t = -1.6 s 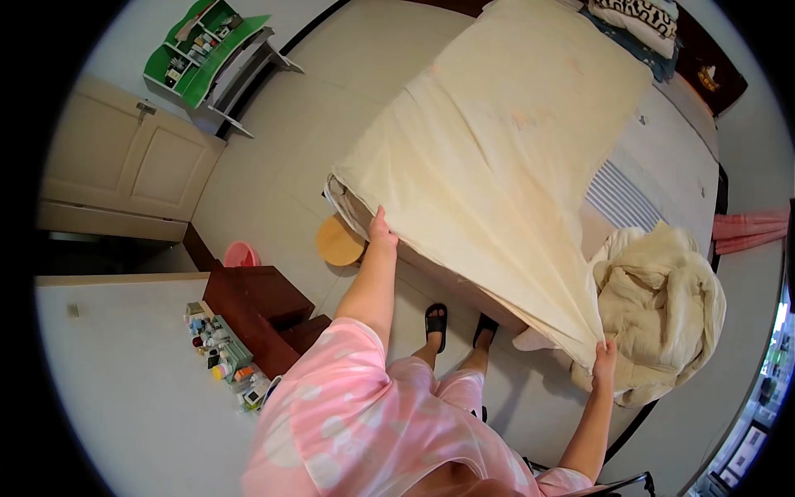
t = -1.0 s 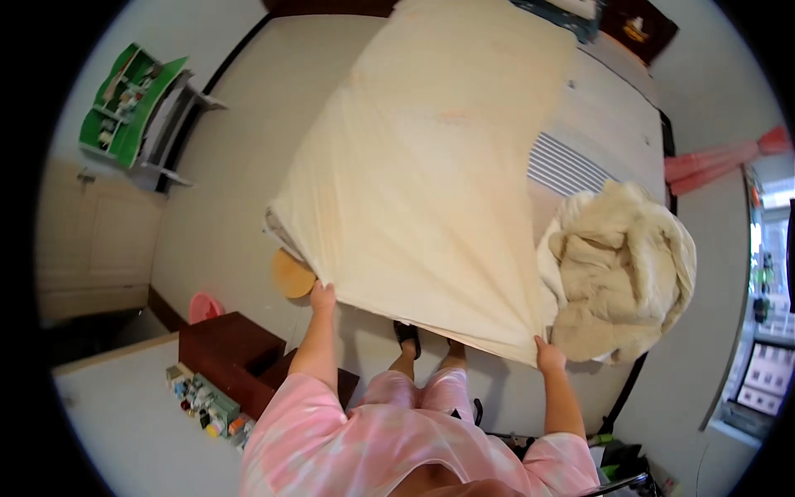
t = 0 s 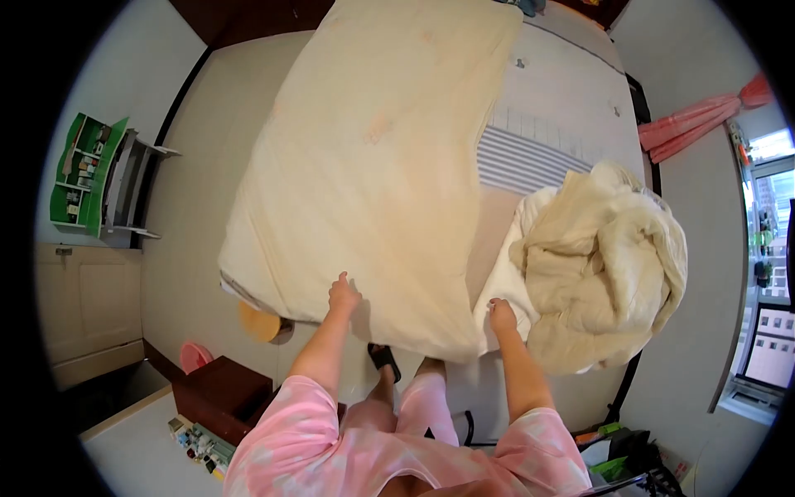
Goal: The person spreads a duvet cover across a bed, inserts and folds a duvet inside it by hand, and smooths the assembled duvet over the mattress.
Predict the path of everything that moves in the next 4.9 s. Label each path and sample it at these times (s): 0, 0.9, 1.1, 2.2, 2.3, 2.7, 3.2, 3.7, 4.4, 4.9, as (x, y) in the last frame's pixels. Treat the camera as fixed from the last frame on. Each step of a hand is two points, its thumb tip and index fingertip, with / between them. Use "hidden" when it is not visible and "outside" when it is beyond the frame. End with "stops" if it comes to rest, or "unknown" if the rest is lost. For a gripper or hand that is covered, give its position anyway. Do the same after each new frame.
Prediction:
cream duvet cover with faint floral print: (373, 155) (389, 116) (393, 114) (399, 134) (402, 134) (386, 140) (386, 140) (386, 140) (386, 140) (409, 107)
left hand: (357, 296)/(343, 273) (394, 254)/(384, 231) (395, 247)/(385, 227) (389, 257)/(383, 231) (390, 258)/(384, 232) (384, 253)/(376, 236) (445, 159)/(440, 138) (449, 128)/(442, 114) (448, 129)/(442, 115) unknown
right hand: (492, 307)/(492, 303) (476, 139)/(479, 146) (508, 147)/(511, 152) (478, 261)/(482, 266) (487, 262)/(491, 264) (487, 264)/(495, 256) (486, 179)/(494, 163) (489, 157)/(498, 147) (511, 93)/(510, 94) (507, 89)/(510, 92)

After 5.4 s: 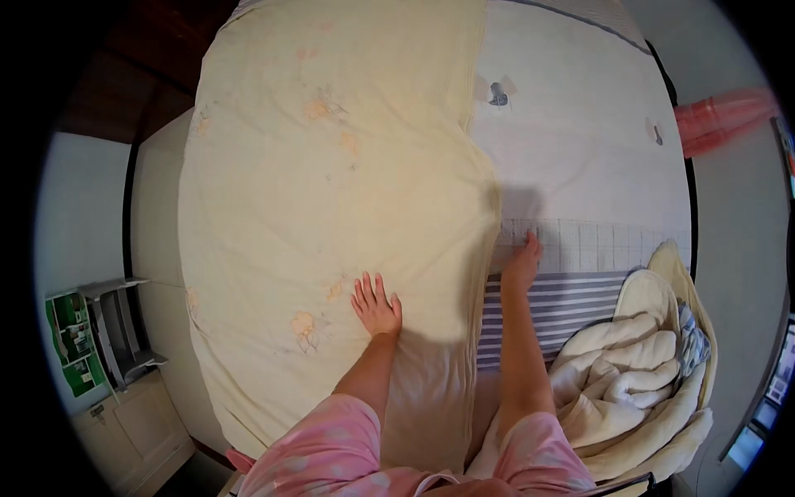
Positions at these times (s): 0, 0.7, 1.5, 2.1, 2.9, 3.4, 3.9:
plain cream plush duvet: (634, 379) (634, 379) (634, 379) (634, 379) (592, 393) (608, 415) (552, 438)
left hand: (392, 296)/(377, 275) (392, 297)/(376, 278) outside outside outside outside outside
right hand: (510, 248)/(524, 235) (445, 372)/(455, 354) outside outside (670, 457)/(678, 444) outside (667, 457)/(693, 443)

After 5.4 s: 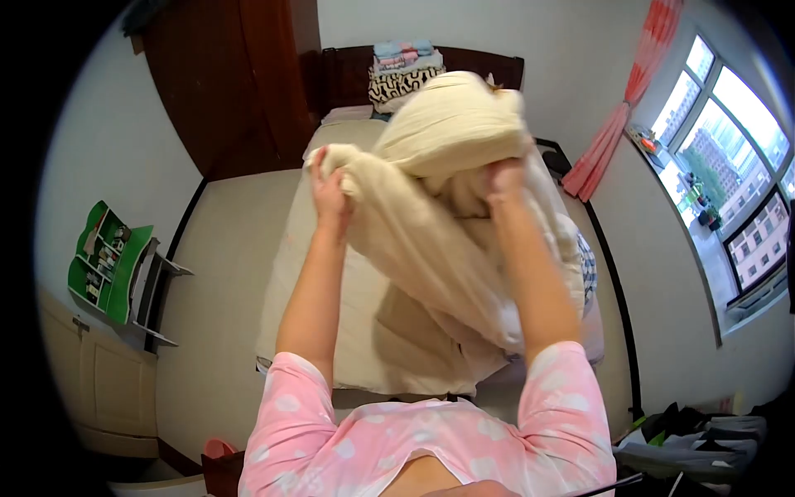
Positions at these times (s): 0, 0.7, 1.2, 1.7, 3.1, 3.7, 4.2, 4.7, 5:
plain cream plush duvet: (453, 205) (420, 313) (418, 321) (408, 290) (319, 303) (292, 302) (268, 309) (259, 294) (258, 267)
left hand: (343, 174)/(329, 149) (374, 332)/(371, 328) (398, 345)/(394, 341) (438, 344)/(408, 316) (199, 326)/(201, 313) (190, 317)/(196, 310) (166, 326)/(171, 317) (161, 276)/(165, 262) (189, 235)/(197, 214)
right hand: (528, 138)/(502, 122) (496, 329)/(510, 317) (514, 330)/(524, 325) (431, 308)/(427, 304) (257, 302)/(255, 308) (203, 305)/(210, 307) (189, 306)/(198, 298) (183, 260)/(193, 256) (186, 225)/(194, 222)

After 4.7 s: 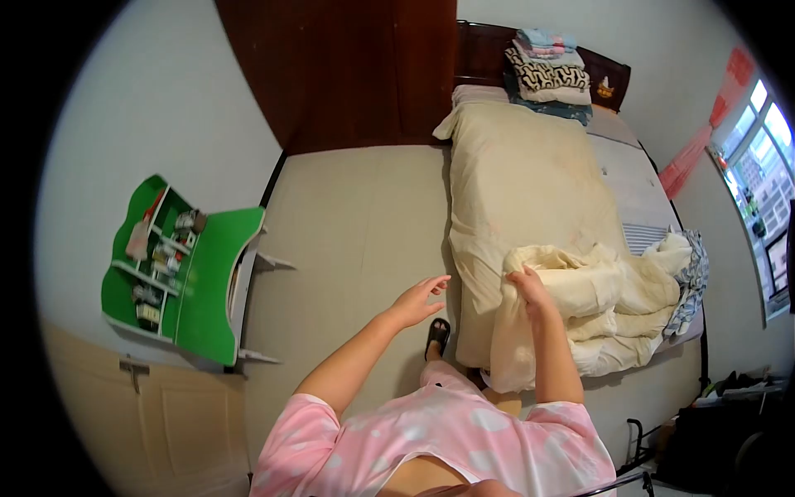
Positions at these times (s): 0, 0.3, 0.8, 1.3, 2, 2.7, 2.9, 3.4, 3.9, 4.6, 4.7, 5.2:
plain cream plush duvet: (584, 304) (571, 279) (573, 273) (552, 226) (560, 226) (573, 210) (572, 214) (565, 215) (559, 218) (538, 170) (547, 164) (548, 169)
left hand: (444, 305)/(449, 278) (494, 234)/(509, 203) (546, 163)/(548, 162) (521, 111)/(527, 112) (501, 113)/(504, 114) (550, 98)/(552, 104) (557, 114)/(559, 119) (562, 92)/(565, 97) (528, 69)/(530, 73) (502, 61)/(504, 65) (506, 62)/(509, 66) (532, 78)/(533, 80)
right hand: (511, 275)/(509, 266) (506, 220)/(502, 214) (540, 239)/(546, 236) (498, 205)/(521, 211) (585, 162)/(587, 163) (532, 107)/(531, 104) (537, 115)/(535, 111) (553, 168)/(572, 171) (554, 211)/(557, 215) (530, 87)/(527, 92) (536, 77)/(532, 82) (578, 117)/(579, 124)

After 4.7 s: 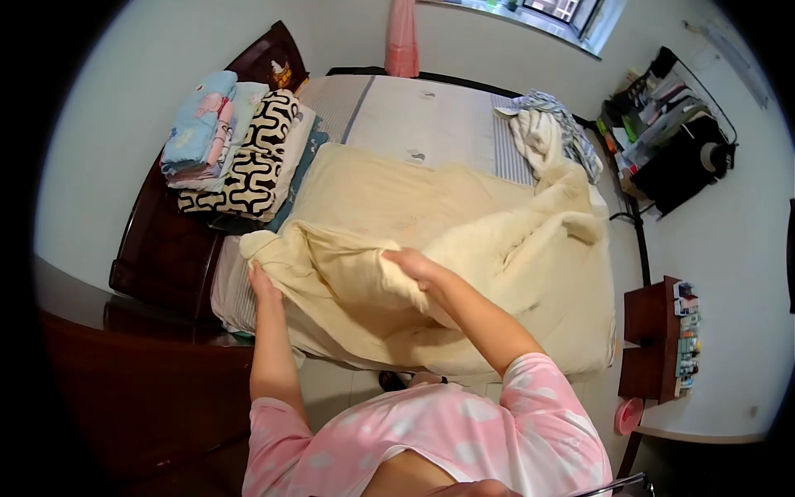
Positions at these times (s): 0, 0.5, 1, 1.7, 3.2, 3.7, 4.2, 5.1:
plain cream plush duvet: (472, 273) (439, 255) (426, 226) (427, 223) (426, 233) (426, 233) (442, 235) (452, 232)
left hand: (255, 259)/(260, 254) (289, 210)/(287, 207) (309, 151)/(304, 146) (321, 213)/(313, 204) (321, 213)/(313, 204) (343, 242)/(336, 233) (405, 269)/(404, 273) (417, 254)/(420, 265)
right hand: (389, 250)/(384, 261) (446, 192)/(445, 193) (458, 156)/(461, 154) (339, 186)/(343, 178) (380, 253)/(383, 240) (379, 251)/(383, 240) (424, 291)/(426, 275) (452, 258)/(453, 261)

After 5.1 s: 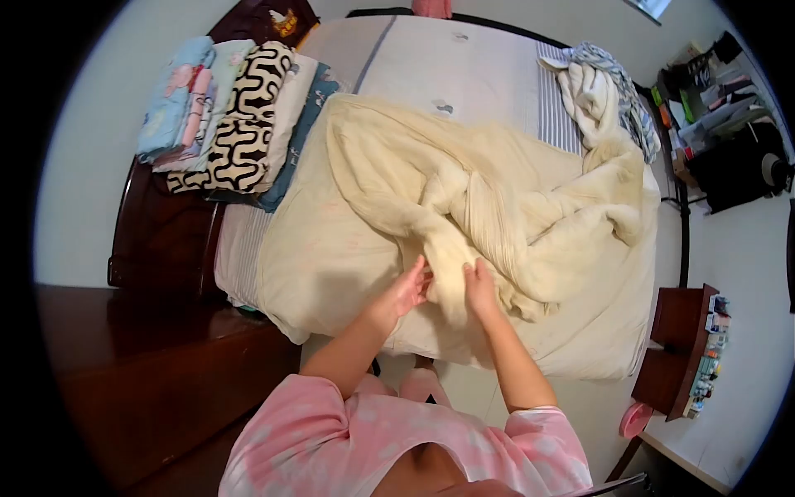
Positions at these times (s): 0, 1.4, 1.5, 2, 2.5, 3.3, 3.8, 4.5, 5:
plain cream plush duvet: (478, 211) (409, 233) (411, 226) (416, 236) (426, 236) (386, 234) (396, 241) (396, 241) (409, 240)
left hand: (421, 257)/(428, 265) (272, 361)/(272, 353) (279, 354)/(280, 348) (287, 301)/(279, 293) (295, 306)/(292, 304) (256, 292)/(255, 290) (278, 315)/(268, 307) (309, 365)/(304, 357) (337, 375)/(333, 366)
right hand: (468, 266)/(470, 266) (293, 266)/(299, 265) (299, 242)/(305, 242) (322, 214)/(320, 210) (326, 204)/(325, 202) (295, 184)/(294, 177) (295, 236)/(287, 222) (358, 353)/(345, 334) (413, 337)/(405, 324)

